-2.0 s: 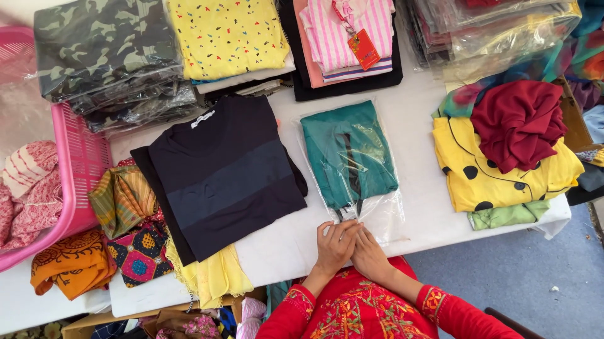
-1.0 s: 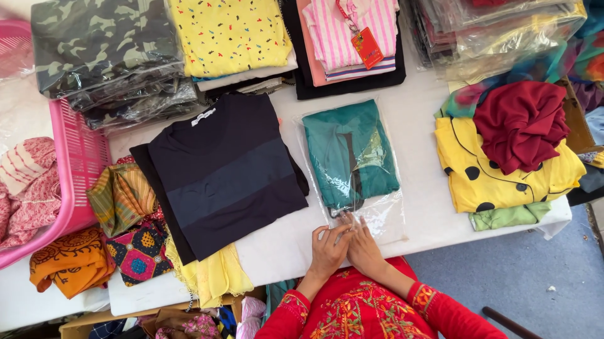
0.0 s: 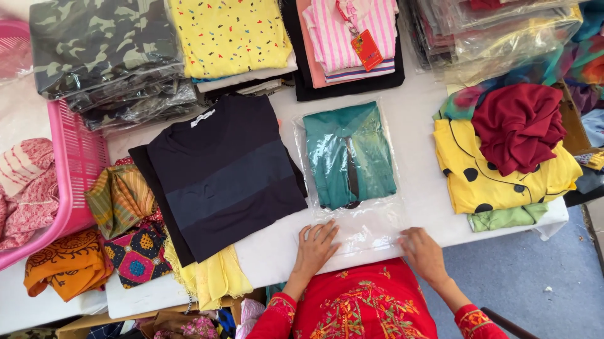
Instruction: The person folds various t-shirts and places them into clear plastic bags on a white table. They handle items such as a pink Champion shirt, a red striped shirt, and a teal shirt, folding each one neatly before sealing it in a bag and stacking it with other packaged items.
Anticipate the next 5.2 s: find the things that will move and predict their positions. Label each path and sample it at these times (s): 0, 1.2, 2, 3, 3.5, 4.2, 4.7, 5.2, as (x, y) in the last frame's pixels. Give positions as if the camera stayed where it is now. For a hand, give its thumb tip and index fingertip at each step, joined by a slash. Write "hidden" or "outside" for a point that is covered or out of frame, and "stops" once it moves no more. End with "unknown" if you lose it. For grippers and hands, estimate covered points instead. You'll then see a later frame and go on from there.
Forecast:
teal shirt in clear plastic bag: (350, 161) (353, 155) (352, 168) outside outside outside outside outside
left hand: (336, 243)/(337, 226) (312, 219)/(311, 219) (318, 209)/(311, 203) outside outside outside outside (472, 33)/(461, 10)
right hand: (398, 243)/(399, 232) (410, 201)/(413, 198) (402, 194)/(403, 190) outside outside outside outside outside

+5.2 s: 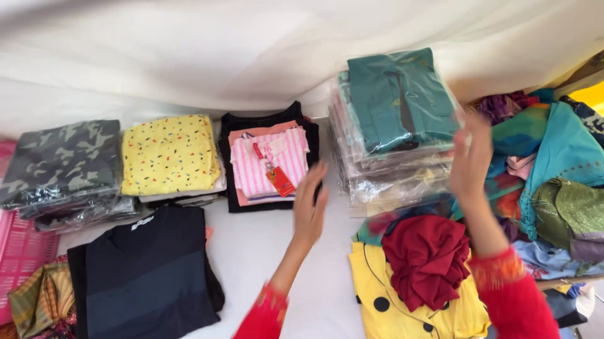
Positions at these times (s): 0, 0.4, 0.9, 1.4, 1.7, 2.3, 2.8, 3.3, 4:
empty clear plastic bag: hidden hidden hidden hidden outside outside outside outside (207, 275)
left hand: (326, 189)/(323, 166) outside/(279, 327) (138, 322)/(136, 312) outside (15, 285)/(25, 280) (10, 277)/(13, 263) outside (113, 280)/(101, 269) outside/(251, 328)
right hand: (451, 133)/(453, 114) (320, 326)/(318, 312) (261, 315)/(258, 285) (254, 314)/(253, 284) (253, 315)/(252, 286) (251, 317)/(252, 286) (251, 318)/(252, 287) (245, 304)/(250, 284) (282, 282)/(282, 270)

